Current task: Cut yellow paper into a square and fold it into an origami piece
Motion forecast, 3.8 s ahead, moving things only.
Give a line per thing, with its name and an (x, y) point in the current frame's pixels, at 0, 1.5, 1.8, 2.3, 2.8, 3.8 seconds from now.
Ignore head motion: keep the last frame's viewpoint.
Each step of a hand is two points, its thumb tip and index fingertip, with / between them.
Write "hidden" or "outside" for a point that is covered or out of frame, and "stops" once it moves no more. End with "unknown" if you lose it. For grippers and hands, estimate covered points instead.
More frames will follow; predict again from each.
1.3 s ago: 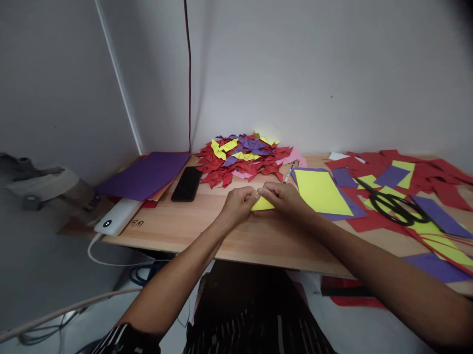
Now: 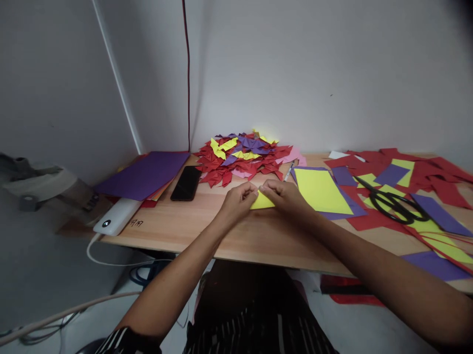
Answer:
folded yellow paper: (262, 202) (264, 197) (264, 188) (260, 186) (255, 181) (255, 180)
left hand: (258, 193)/(255, 198) (261, 188)/(260, 192) (265, 180)/(264, 182) (259, 179)/(257, 182) (254, 172)/(252, 177) (254, 171)/(251, 175)
right hand: (261, 187)/(275, 197) (263, 184)/(272, 195) (266, 180)/(269, 188) (266, 182)/(265, 187) (268, 181)/(269, 188) (267, 180)/(264, 188)

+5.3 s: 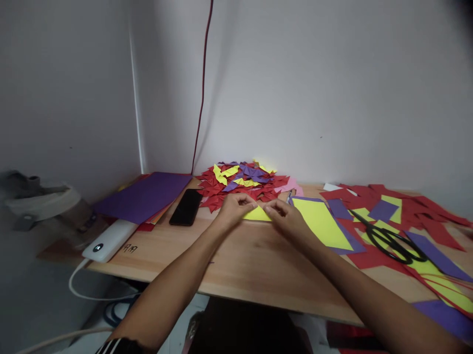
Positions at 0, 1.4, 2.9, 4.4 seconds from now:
folded yellow paper: (258, 214) (271, 214) (277, 220) (254, 222)
left hand: (258, 205)/(255, 207) (258, 214)/(251, 218) (277, 237)/(270, 197) (243, 218)/(245, 220)
right hand: (270, 208)/(268, 213) (277, 201)/(280, 211) (277, 213)/(279, 217) (263, 227)/(257, 230)

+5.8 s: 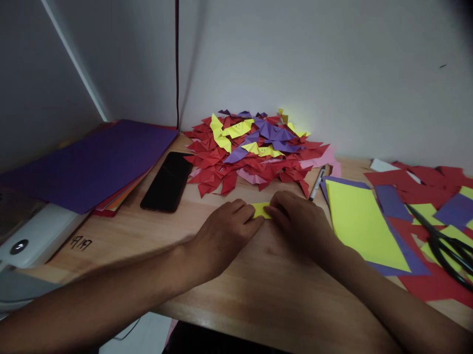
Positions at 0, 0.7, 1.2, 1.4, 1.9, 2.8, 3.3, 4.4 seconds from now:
folded yellow paper: (261, 209) (263, 208) (267, 219) (266, 219) (265, 219) (264, 219) (272, 218) (295, 288)
left hand: (255, 225)/(259, 224) (252, 225)/(257, 224) (257, 233)/(261, 233) (256, 233)/(261, 233) (255, 236)/(260, 236) (256, 237)/(260, 235) (256, 237)/(268, 230) (272, 334)/(288, 308)
right hand: (271, 207)/(277, 213) (277, 209)/(280, 216) (279, 216)/(285, 224) (279, 215)/(284, 223) (278, 216)/(283, 222) (288, 218)/(279, 218) (266, 259)/(266, 226) outside/(313, 303)

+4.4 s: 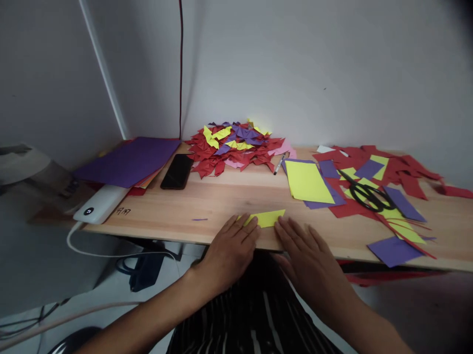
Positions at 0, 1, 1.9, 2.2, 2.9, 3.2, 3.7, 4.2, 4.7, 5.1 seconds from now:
folded yellow paper: (264, 218) (261, 217) (259, 220) (261, 220) (259, 221) (260, 222) (258, 213) stops
left hand: (251, 244)/(261, 231) (248, 247)/(258, 230) (246, 246)/(256, 232) (247, 246)/(257, 233) (252, 234)/(250, 219) (259, 233)/(254, 220) (252, 219)/(254, 222) (248, 228)/(252, 229) (255, 228)/(254, 230) (253, 227)/(254, 230)
right hand: (276, 253)/(275, 226) (254, 251)/(252, 224) (263, 248)/(259, 220) (275, 247)/(274, 219) (269, 232)/(266, 213) (268, 228)/(266, 218) (268, 222)/(268, 224) (263, 228)/(263, 230) stops

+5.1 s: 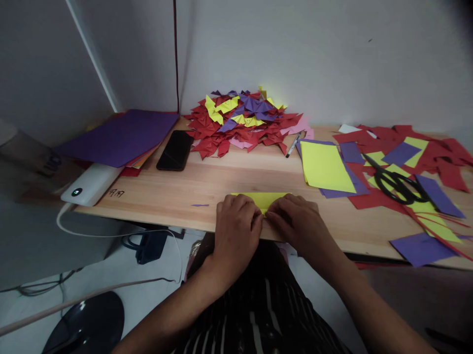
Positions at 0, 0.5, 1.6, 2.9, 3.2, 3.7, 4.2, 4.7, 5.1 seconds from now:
left hand: (259, 215)/(259, 219) (258, 215)/(259, 219) (259, 217)/(260, 219) (251, 228)/(265, 221) stops
right hand: (270, 212)/(273, 218) (270, 213)/(273, 219) (270, 216)/(274, 221) (273, 218)/(271, 217) (276, 225)/(268, 208) (276, 242)/(270, 220) (278, 227)/(272, 213) (271, 217)/(272, 222) (270, 216)/(273, 222)

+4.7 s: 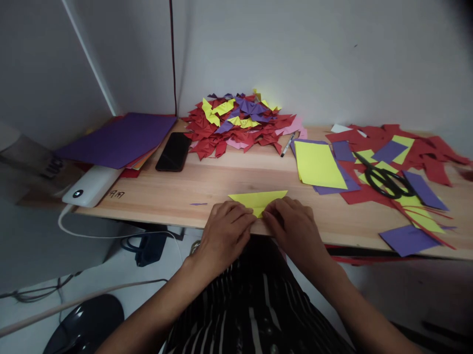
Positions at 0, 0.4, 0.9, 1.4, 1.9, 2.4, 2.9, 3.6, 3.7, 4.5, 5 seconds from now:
left hand: (249, 225)/(259, 220) (247, 226)/(263, 217) (245, 227)/(261, 219) (245, 229)/(261, 221) (250, 228)/(261, 222) (257, 213)/(261, 207) (254, 210)/(257, 205) (250, 210)/(254, 209) (250, 210)/(254, 208) (251, 214)/(256, 207) (257, 226)/(262, 207)
right hand: (267, 213)/(269, 218) (267, 212)/(269, 218) (273, 214)/(268, 212) (275, 232)/(265, 216) (274, 235)/(265, 218) (271, 213)/(268, 205) (272, 206)/(272, 214) (268, 201)/(275, 210) (269, 201)/(274, 210) stops

